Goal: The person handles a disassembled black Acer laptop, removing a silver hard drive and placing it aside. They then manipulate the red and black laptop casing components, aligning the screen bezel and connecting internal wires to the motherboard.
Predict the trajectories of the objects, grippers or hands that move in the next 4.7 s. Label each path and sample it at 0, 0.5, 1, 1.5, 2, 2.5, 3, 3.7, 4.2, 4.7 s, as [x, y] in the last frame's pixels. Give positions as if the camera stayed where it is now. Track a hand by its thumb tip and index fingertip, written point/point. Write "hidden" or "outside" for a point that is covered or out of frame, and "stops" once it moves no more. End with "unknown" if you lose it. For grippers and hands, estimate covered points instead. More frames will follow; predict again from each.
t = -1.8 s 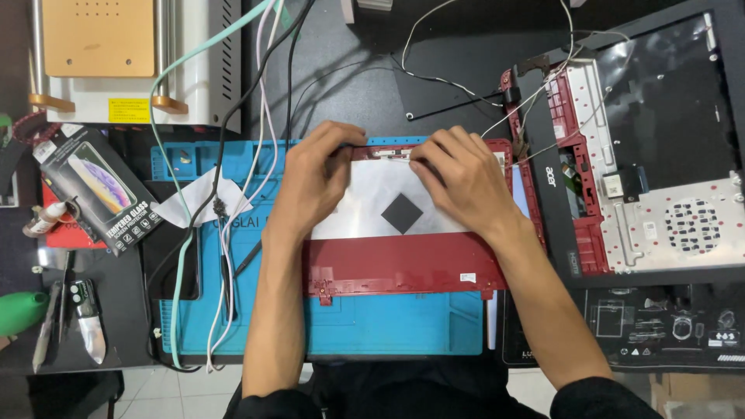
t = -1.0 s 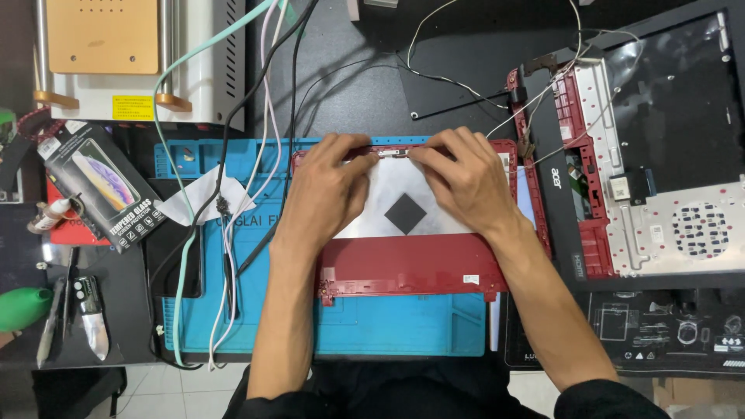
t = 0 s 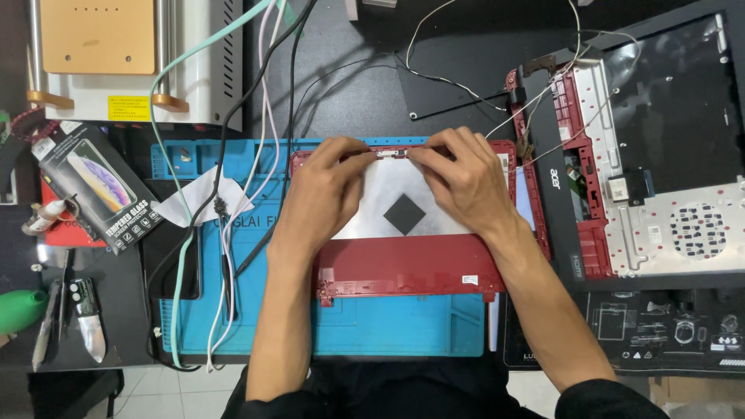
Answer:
left hand: [356, 174]/[373, 156] [367, 176]/[380, 158] [373, 184]/[386, 156] [380, 182]/[390, 155] [374, 182]/[393, 155] [381, 178]/[392, 155] [375, 177]/[390, 152] [380, 176]/[395, 151] [385, 178]/[394, 158] [380, 178]/[400, 154]

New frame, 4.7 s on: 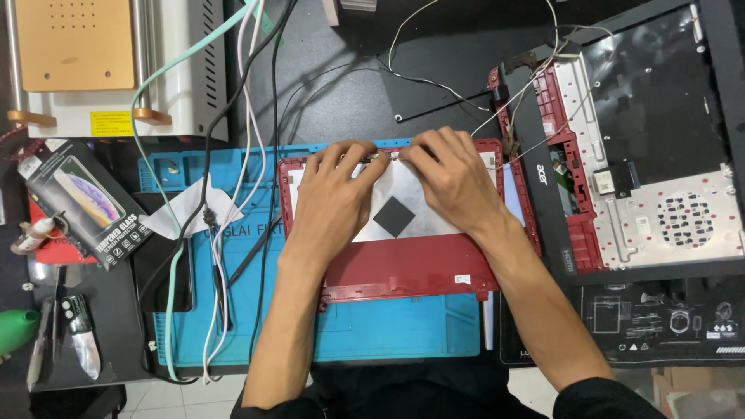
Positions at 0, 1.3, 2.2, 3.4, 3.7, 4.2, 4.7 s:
left hand: [366, 182]/[384, 156] [345, 185]/[357, 158] [354, 187]/[365, 161] [377, 188]/[394, 153] [376, 188]/[398, 159] [365, 178]/[383, 150] [365, 185]/[386, 156]
right hand: [412, 162]/[407, 155] [412, 173]/[379, 159] [414, 181]/[381, 157] [434, 167]/[418, 158] [432, 166]/[425, 156] [427, 163]/[435, 155] [420, 174]/[412, 158]

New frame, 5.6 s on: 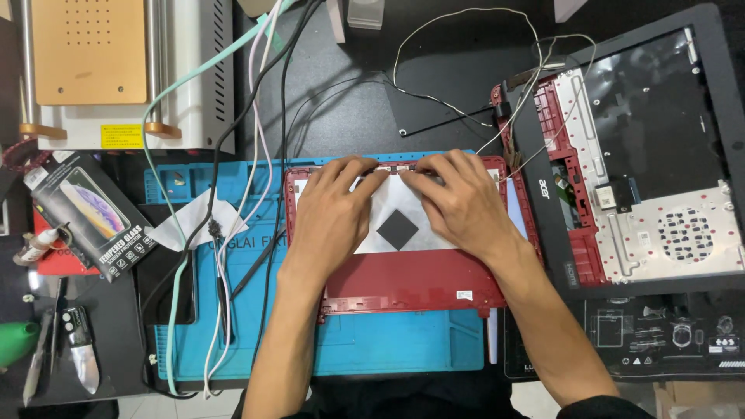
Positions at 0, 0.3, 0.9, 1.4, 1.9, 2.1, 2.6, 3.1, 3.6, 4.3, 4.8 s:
thin white antenna wire: [524, 15] [524, 15] [522, 2] [519, 3] [519, 0] [511, 7] stops
thin grey webcam cable: [584, 81] [584, 81] [584, 81] [584, 81] [584, 81] [584, 81] [584, 81] [584, 81] [584, 81] [565, 63] [566, 59]
left hand: [364, 199]/[381, 173] [368, 199]/[388, 171] [369, 202]/[394, 172] [372, 208]/[398, 173] [313, 175]/[330, 157] [349, 194]/[369, 173] [379, 206]/[400, 173] [387, 209]/[402, 176] [396, 207]/[407, 175] stops
right hand: [423, 193]/[404, 172] [423, 191]/[408, 174] [434, 180]/[436, 171] [462, 181]/[458, 164] [470, 172]/[468, 162] [476, 168]/[471, 158] [441, 181]/[441, 166] [441, 174]/[447, 168] [442, 167]/[446, 162] [429, 156]/[433, 151] [442, 162]/[456, 164]

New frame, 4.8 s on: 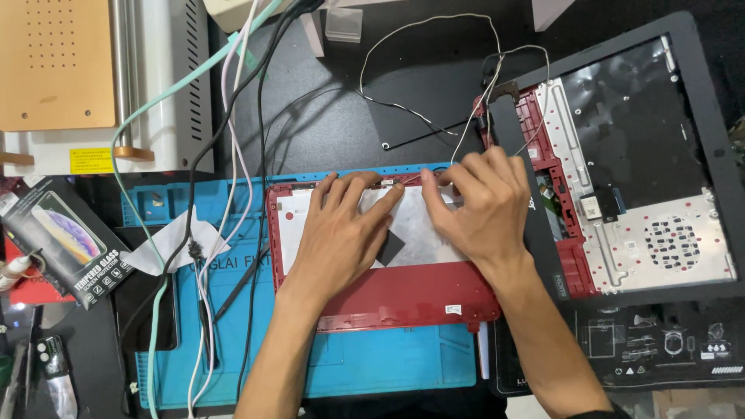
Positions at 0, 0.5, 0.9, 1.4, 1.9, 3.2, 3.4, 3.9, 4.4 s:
thin white antenna wire: [488, 17] [490, 22] [453, 37] stops
thin grey webcam cable: [548, 76] [475, 110] [418, 63] [394, 97] [392, 94] [408, 122] [403, 123] [405, 125] [396, 122]
left hand: [385, 221]/[400, 186] [382, 225]/[399, 188] [383, 222]/[394, 184] [377, 194]/[381, 158] [372, 185]/[371, 155] [376, 190]/[382, 173] [374, 190]/[382, 173] [373, 186]/[385, 172] [369, 192]/[392, 177]
right hand: [430, 172]/[444, 174] [420, 176]/[416, 158] [419, 185]/[392, 166] [414, 178]/[402, 167] [424, 190]/[411, 182] [432, 194]/[406, 176] [430, 195]/[404, 176] [433, 192]/[404, 177] [432, 187]/[409, 173]

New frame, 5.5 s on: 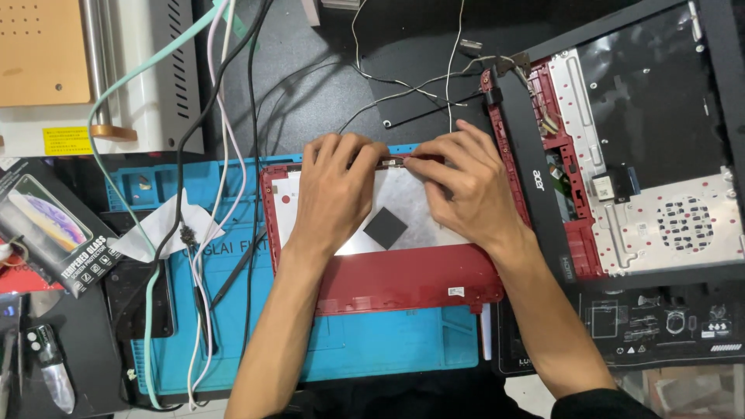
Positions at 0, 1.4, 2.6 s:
left hand: [372, 165]/[382, 151] [357, 165]/[366, 153] [362, 177]/[387, 156]

